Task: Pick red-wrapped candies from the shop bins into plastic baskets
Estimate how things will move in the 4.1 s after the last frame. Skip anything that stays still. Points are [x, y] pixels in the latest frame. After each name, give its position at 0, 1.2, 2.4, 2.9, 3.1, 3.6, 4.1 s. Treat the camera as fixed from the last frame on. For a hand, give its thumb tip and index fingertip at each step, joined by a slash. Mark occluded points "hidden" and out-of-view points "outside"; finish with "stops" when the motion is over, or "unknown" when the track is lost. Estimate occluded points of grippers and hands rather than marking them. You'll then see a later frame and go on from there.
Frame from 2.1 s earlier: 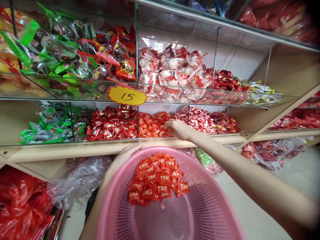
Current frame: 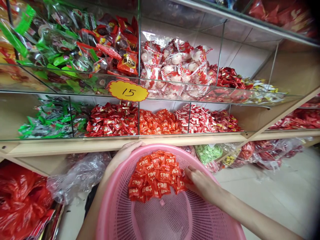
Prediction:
pink plastic basket: [167, 201] hidden [166, 199] [166, 199] [166, 199] [166, 194] [165, 196]
red-wrapped candy: hidden hidden [190, 170] [183, 170] stops
right hand: [188, 181]/[185, 179] [179, 143]/[184, 149] [192, 170]/[190, 168] [189, 171]/[185, 171] [184, 172]/[182, 170] [181, 136]/[180, 137] [166, 128]/[170, 125]

